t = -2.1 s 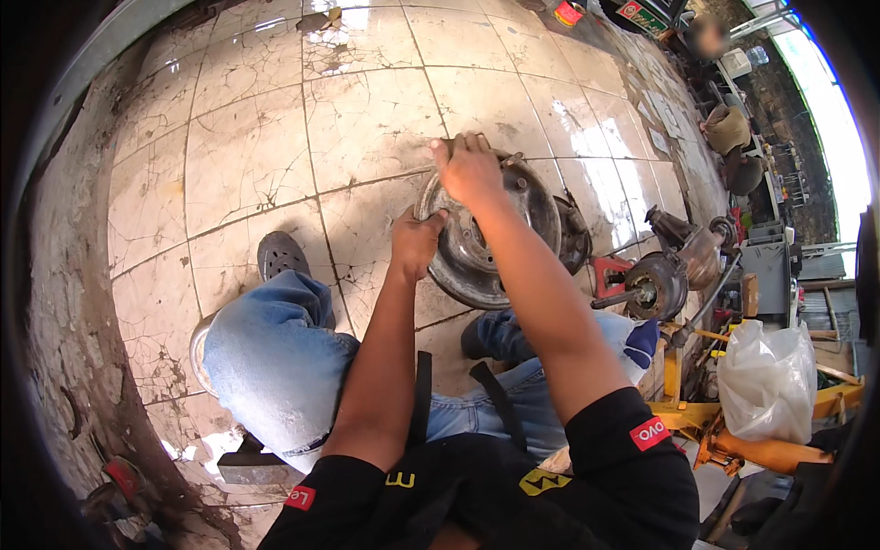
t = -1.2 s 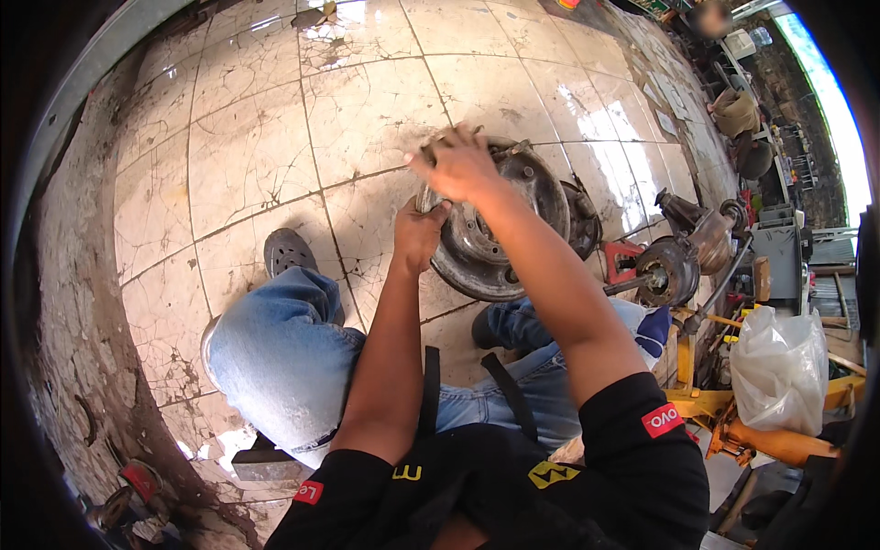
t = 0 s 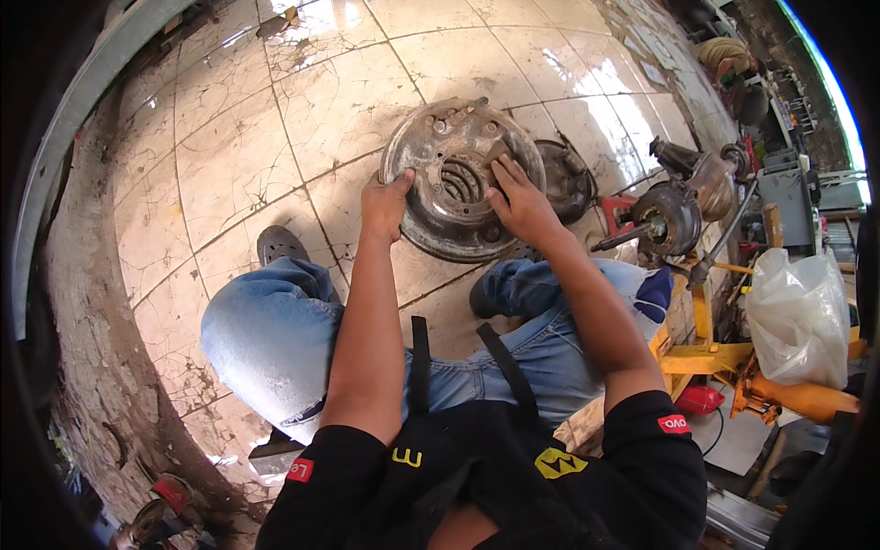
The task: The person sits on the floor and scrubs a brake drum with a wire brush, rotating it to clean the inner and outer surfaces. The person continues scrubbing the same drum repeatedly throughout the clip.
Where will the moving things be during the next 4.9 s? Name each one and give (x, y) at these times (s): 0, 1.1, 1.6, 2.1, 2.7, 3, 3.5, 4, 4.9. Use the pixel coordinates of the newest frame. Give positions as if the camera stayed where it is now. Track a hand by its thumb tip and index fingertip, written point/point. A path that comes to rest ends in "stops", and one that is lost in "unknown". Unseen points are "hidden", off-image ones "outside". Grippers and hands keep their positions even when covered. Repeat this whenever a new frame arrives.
round metal brake backing plate: (462, 180) (457, 182) (456, 184) (458, 181) (458, 178) (462, 181) (466, 180) (465, 179) (444, 173)
brown sandpaper piece: (500, 162) (470, 215) (472, 208) (475, 201) (479, 192) (481, 193) (464, 196) (475, 198) (464, 197)
left hand: (410, 170)/(407, 169) (405, 172)/(401, 169) (403, 170)/(396, 171) (405, 168)/(399, 166) (403, 169)/(397, 168) (396, 160)/(400, 164) (382, 156)/(399, 162) (386, 156)/(396, 164) (374, 180)/(382, 179)
right hand: (493, 188)/(497, 162) (457, 260)/(464, 213) (455, 254)/(469, 206) unknown

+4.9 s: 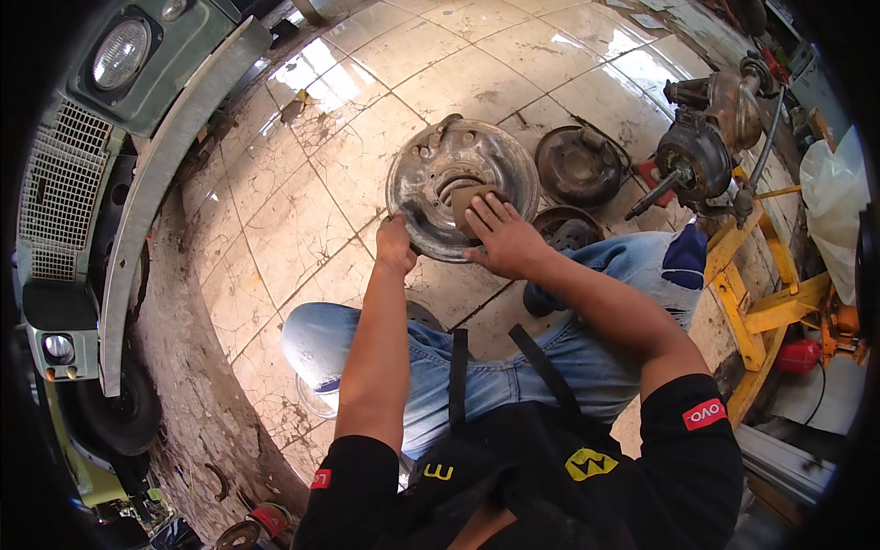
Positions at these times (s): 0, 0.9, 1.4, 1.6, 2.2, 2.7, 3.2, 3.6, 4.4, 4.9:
brown sandpaper piece: (472, 205) (459, 204) (453, 221) (478, 190) (473, 190) (488, 179) (487, 181) (470, 202) (465, 201) (483, 180)
left hand: (399, 213)/(409, 211) (390, 202)/(397, 202) (390, 206)/(390, 208) (395, 204)/(396, 205) (402, 196)/(401, 197) stops
right hand: (470, 247)/(475, 206) (463, 244)/(466, 205) (462, 267)/(462, 225) (472, 246)/(477, 205) (474, 236)/(480, 198) (482, 221)/(491, 186) (483, 224)/(493, 187) (472, 251)/(478, 211) (467, 252)/(474, 211) (483, 227)/(493, 189)

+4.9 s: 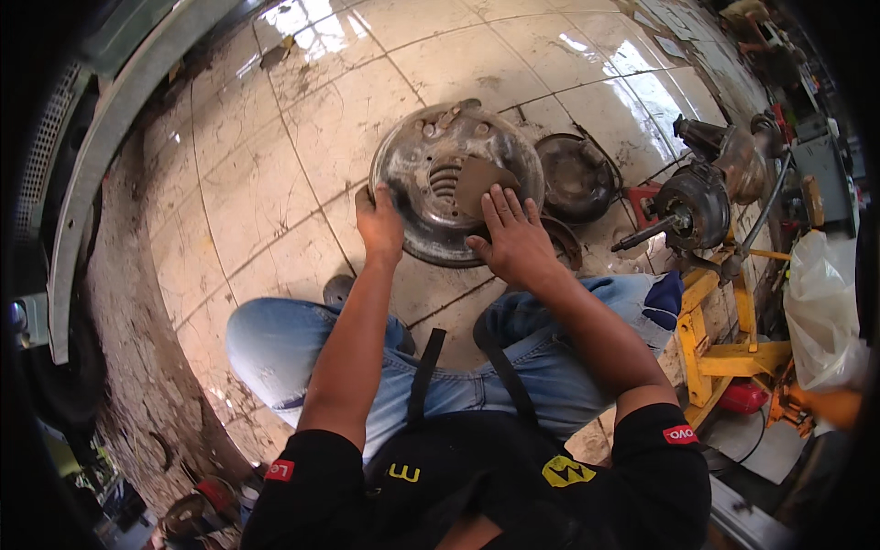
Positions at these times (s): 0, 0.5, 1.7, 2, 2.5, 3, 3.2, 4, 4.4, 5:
brown sandpaper piece: (481, 184) (471, 199) (496, 183) (489, 184) (475, 191) (476, 200) (473, 197) (466, 208) (464, 209) (483, 176)
left hand: (379, 182)/(381, 184) (380, 181)/(377, 185) (383, 179)/(382, 182) (385, 180)/(384, 181) (385, 179)/(383, 184) (382, 179)/(381, 182) (383, 179)/(381, 182) (381, 179)/(382, 181) (386, 181)/(379, 185) (399, 185)/(385, 189)
right hand: (472, 237)/(489, 195) (478, 244)/(484, 207) (503, 199)/(505, 169) (505, 195)/(507, 164) (496, 212)/(489, 194) (493, 214)/(489, 187) (495, 203)/(494, 172) (472, 219)/(472, 193) (474, 216)/(472, 199) (488, 185)/(489, 164)

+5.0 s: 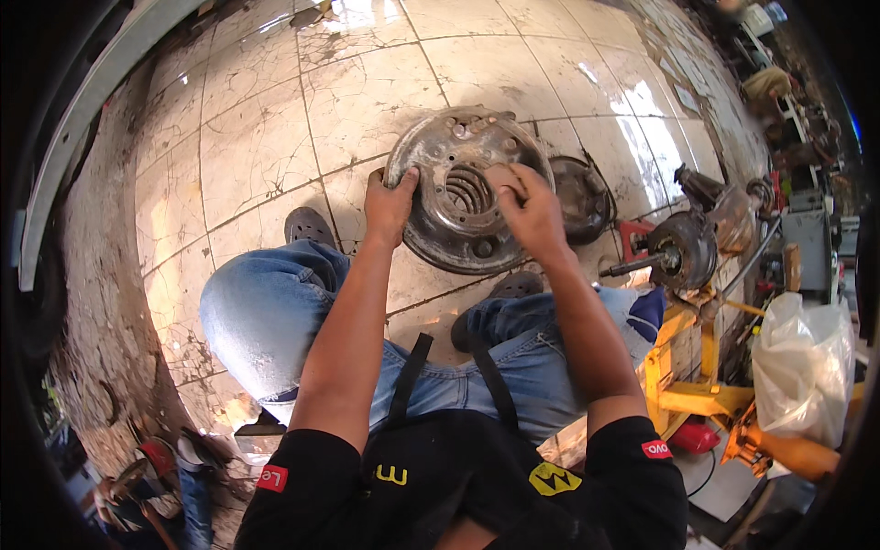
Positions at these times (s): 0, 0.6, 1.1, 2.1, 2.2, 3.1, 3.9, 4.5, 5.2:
brown sandpaper piece: (500, 179) (515, 130) (503, 126) (539, 159) (545, 144) (525, 164) (544, 124) (541, 135) (542, 144)
right hand: (504, 188)/(509, 168) (526, 135)/(522, 125) (516, 129)/(509, 122) (546, 156)/(545, 150) (551, 149)/(552, 141) (528, 167)/(541, 154) (538, 146)/(538, 126) (522, 165)/(522, 138) (500, 164)/(522, 144)

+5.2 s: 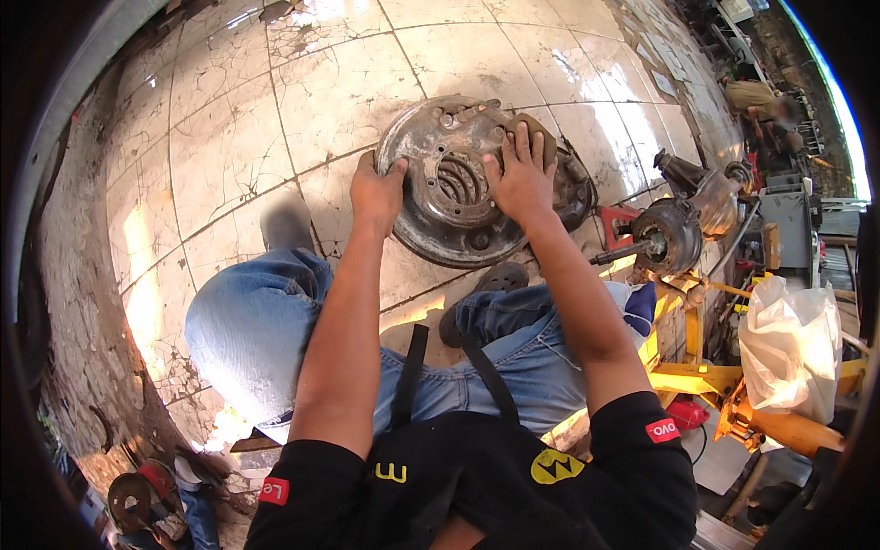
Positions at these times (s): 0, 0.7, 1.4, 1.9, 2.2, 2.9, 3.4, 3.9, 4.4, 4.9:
brown sandpaper piece: (531, 136) (526, 140) (531, 132) (523, 137) (524, 137) (526, 136) (527, 136) (523, 139) (513, 138) (522, 120)

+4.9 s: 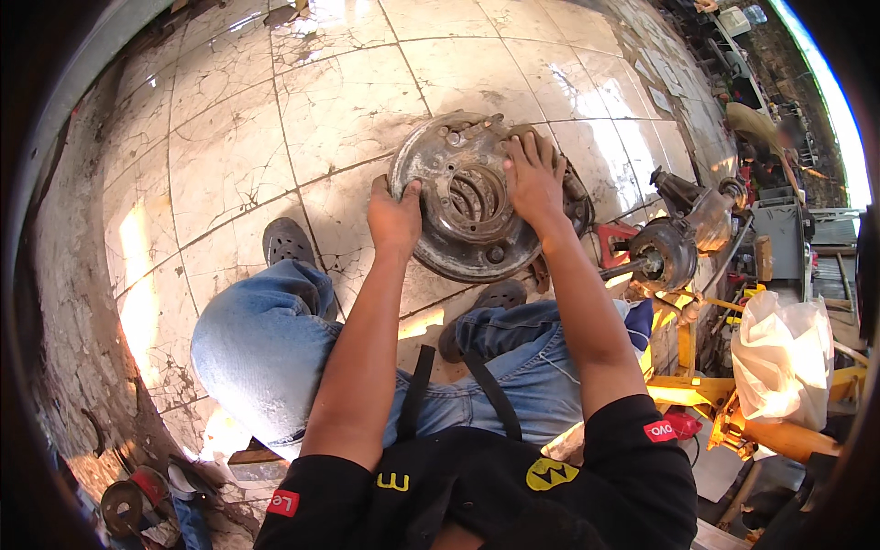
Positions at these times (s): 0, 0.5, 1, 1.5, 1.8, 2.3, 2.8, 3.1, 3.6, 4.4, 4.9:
brown sandpaper piece: (525, 140) (526, 154) (524, 154) (523, 154) (524, 152) (526, 150) (526, 153) (523, 154) (519, 155) (512, 160) (508, 163)
right hand: (511, 157)/(520, 134) (498, 179)/(513, 155) unknown

